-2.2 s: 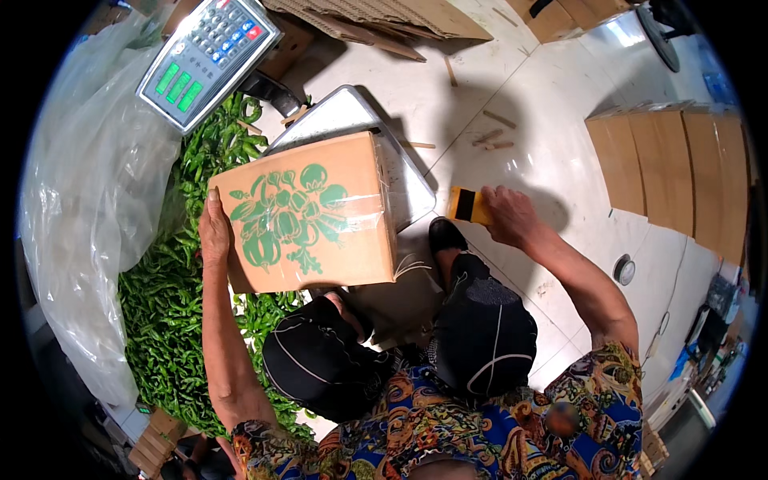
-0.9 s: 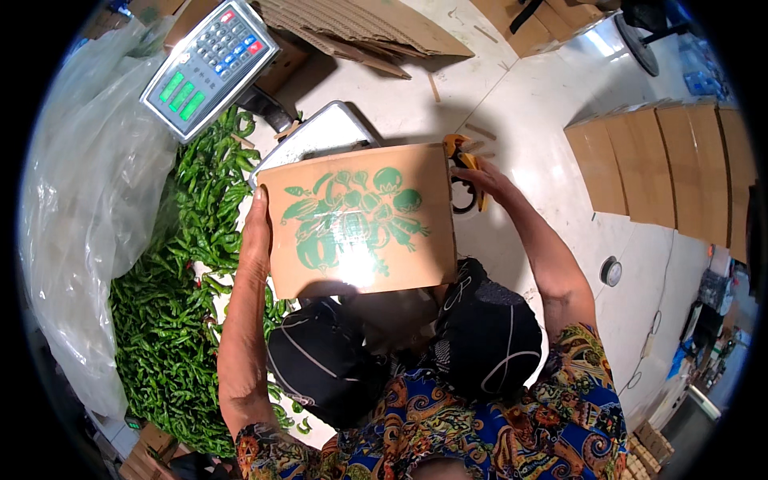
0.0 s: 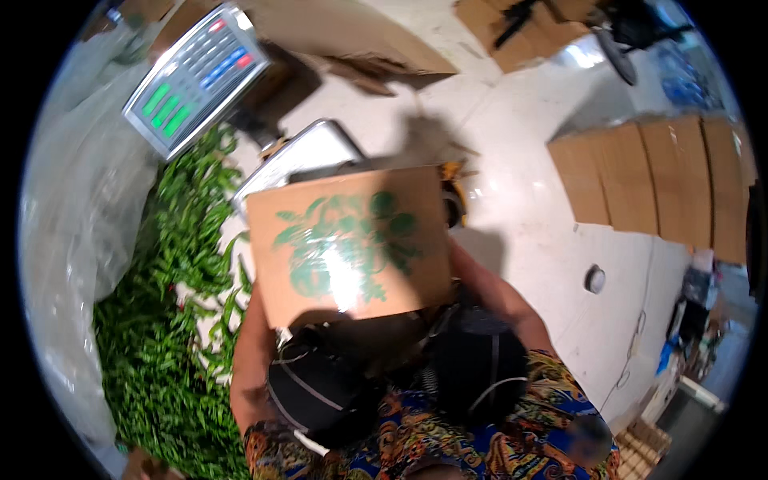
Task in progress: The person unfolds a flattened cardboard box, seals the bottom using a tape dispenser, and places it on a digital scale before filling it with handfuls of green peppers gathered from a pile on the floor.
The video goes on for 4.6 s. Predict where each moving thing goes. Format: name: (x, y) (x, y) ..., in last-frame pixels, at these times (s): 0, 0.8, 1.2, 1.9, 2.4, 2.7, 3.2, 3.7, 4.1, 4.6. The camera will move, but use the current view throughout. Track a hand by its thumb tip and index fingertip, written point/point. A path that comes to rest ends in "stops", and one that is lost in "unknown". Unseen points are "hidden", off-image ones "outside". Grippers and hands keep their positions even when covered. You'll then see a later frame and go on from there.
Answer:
sealed cardboard box with green print: (350, 246) (534, 231) (564, 232) (578, 199) (575, 191) (574, 190) (570, 197) stops
foldable cardboard box with flaps: (366, 38) (366, 38) (366, 38) (366, 38) (366, 38) (366, 38) (366, 38) (353, 29) (371, 36) (324, 31)
left hand: (246, 260)/(266, 255) (482, 145)/(483, 157) (503, 211)/(491, 186) (489, 214)/(483, 197) (420, 240)/(421, 233) (414, 242)/(416, 234) (416, 229)/(412, 221) (387, 63)/(384, 81) (396, 85)/(400, 95) (130, 218)/(139, 179)
right hand: (400, 207)/(390, 188) (553, 268)/(541, 255) (563, 275)/(551, 261) (534, 232)/(568, 218) (536, 222)/(570, 206) (539, 225)/(570, 205) (547, 226)/(576, 206) (391, 204)/(392, 174) (435, 242)/(435, 234) (496, 157)/(554, 83)

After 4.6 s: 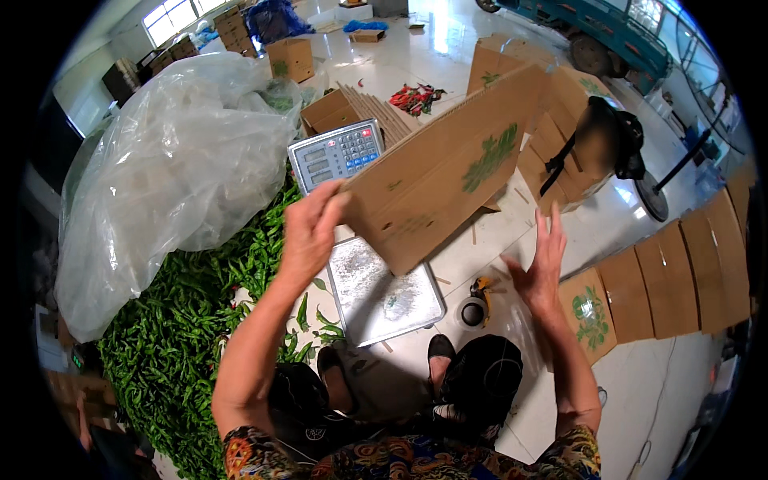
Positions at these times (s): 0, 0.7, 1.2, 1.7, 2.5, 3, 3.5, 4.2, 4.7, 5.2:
foldable cardboard box with flaps: (438, 168) (371, 276) (380, 302) (387, 291) (413, 298) (396, 303) stops
left hand: (341, 198)/(347, 188) (266, 231)/(250, 208) (307, 216)/(280, 198) (277, 244)/(272, 215) (356, 289)/(359, 250) (337, 303)/(350, 277) (296, 279)/(311, 255) (310, 259)/(313, 264) (291, 260)/(300, 276) (288, 230)/(284, 242)
right hand: (509, 257)/(539, 212) (434, 310)/(440, 300) (380, 338)/(388, 314) (418, 282)/(432, 285) (385, 291)/(364, 272) (378, 297)/(366, 284) (373, 296)/(365, 286) (410, 297)/(420, 271) (387, 338)/(402, 286) (390, 334)/(399, 283)

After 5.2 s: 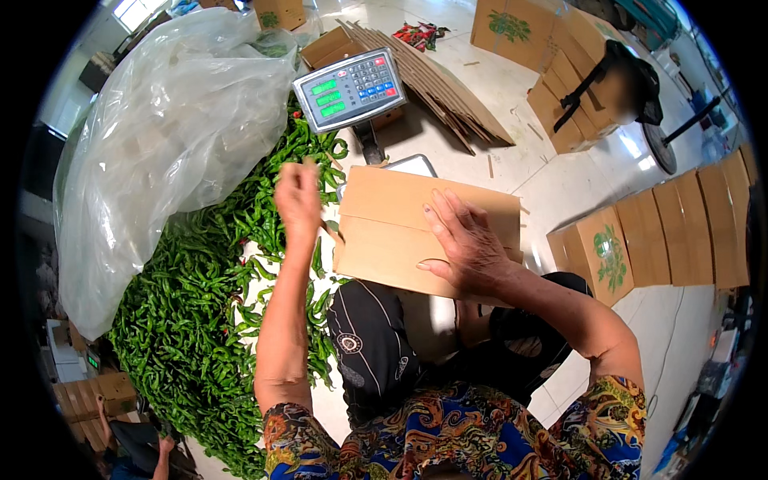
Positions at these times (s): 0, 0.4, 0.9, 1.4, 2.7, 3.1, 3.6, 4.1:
yellow tape dispenser: (506, 228) (506, 228) (506, 228) (506, 228) (506, 228) (506, 228) (507, 237) (575, 164)
foldable cardboard box with flaps: (428, 232) (436, 235) (425, 224) (415, 223) (418, 237) (411, 242) (413, 245) (420, 237)
left hand: (307, 164)/(304, 178) (444, 131)/(435, 115) (369, 175)/(360, 168) (332, 157)/(350, 161) (362, 171)/(351, 171) (352, 170)/(345, 172) (354, 174)/(345, 177) (369, 174)/(356, 177)
right hand: (427, 268)/(435, 211) (431, 267)/(441, 211) (463, 202)/(480, 167) (457, 191)/(475, 164) (461, 193)/(478, 176) (496, 209)/(508, 204) (506, 246)/(514, 243) (578, 190)/(566, 166)

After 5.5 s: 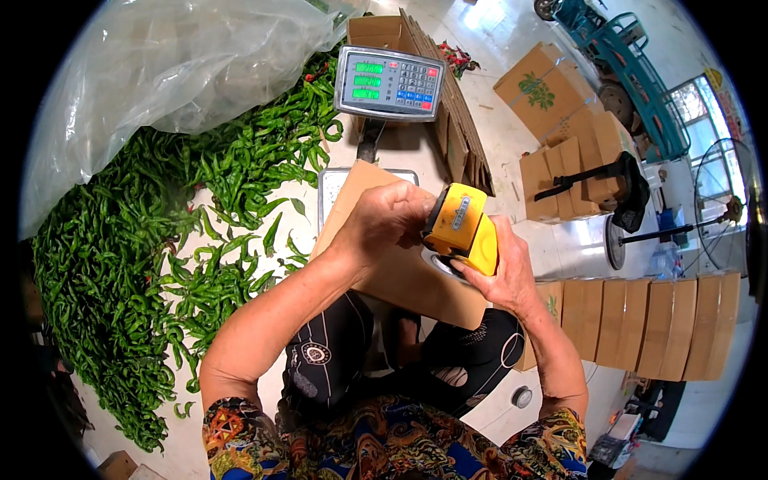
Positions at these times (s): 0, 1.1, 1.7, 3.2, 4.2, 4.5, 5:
yellow tape dispenser: (460, 230) (424, 223) (411, 220) (498, 257) (482, 293) (478, 305) (482, 303)
foldable cardboard box with flaps: (394, 258) (394, 258) (390, 251) (399, 243) (419, 250) stops
left hand: (431, 200)/(427, 219) (293, 191)/(287, 206) (332, 218)/(329, 230) (379, 166)/(360, 146) (363, 164)/(357, 145) unknown
right hand: (458, 264)/(481, 226) (458, 266)/(469, 229) (446, 258)/(461, 225) (498, 289)/(506, 253) (459, 311)/(477, 293) (462, 321)/(477, 306) (472, 321)/(480, 304)

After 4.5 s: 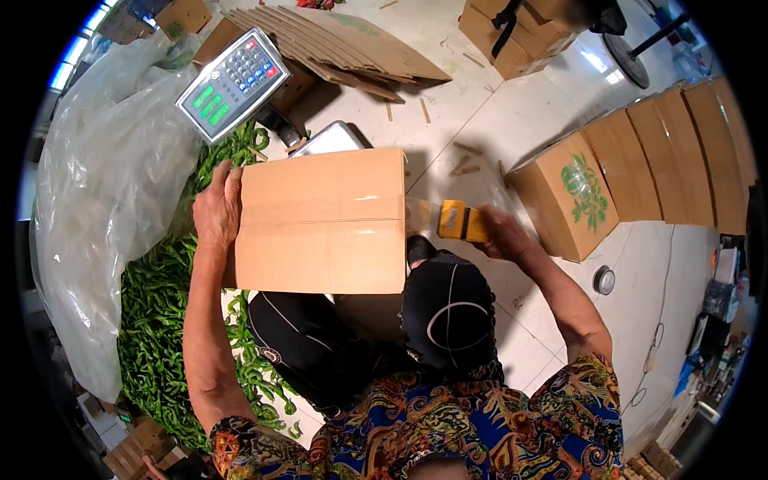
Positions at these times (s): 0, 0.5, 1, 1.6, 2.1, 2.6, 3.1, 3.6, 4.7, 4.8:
yellow tape dispenser: (466, 222) (460, 222) (469, 234) (501, 222) (501, 222) hidden hidden hidden hidden hidden
foldable cardboard box with flaps: (318, 223) (320, 220) (324, 216) (333, 205) (294, 217) (272, 252) (308, 266) (327, 241) (341, 198) (338, 203)
right hand: (473, 241)/(480, 216) (478, 239)/(477, 216) (461, 239)/(474, 226) (392, 156)/(385, 151) (385, 170)/(369, 175) (352, 276)/(358, 260) (363, 196)/(372, 161) (409, 164)/(407, 172) (415, 148)/(407, 99) (417, 148)/(405, 100)

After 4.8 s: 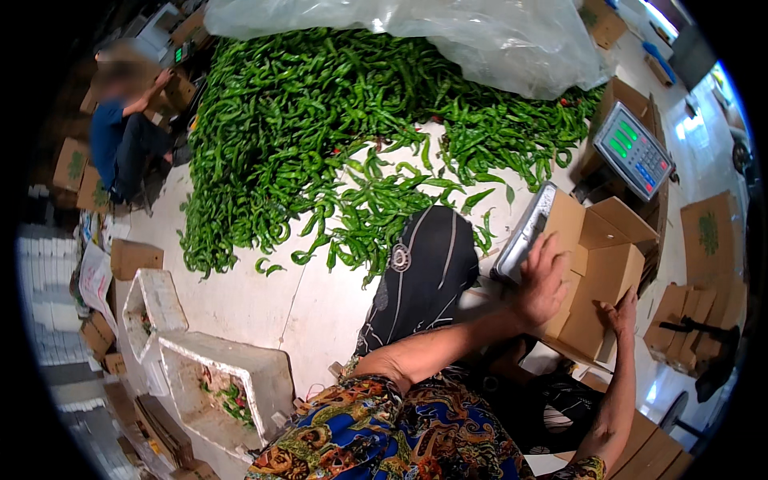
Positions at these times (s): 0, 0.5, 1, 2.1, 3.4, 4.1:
handful of green peppers: hidden hidden hidden (468, 288) (465, 256) (458, 259)
left hand: (565, 285)/(566, 254) (375, 235)/(383, 228) (426, 287)/(432, 271) (431, 244)/(434, 236) (429, 168)/(431, 146) (458, 266)/(459, 244)
right hand: (606, 306)/(634, 284) (584, 305)/(596, 285) (479, 334)/(482, 322) (462, 297)/(463, 294) (457, 266)/(456, 263) (459, 240)/(461, 240)

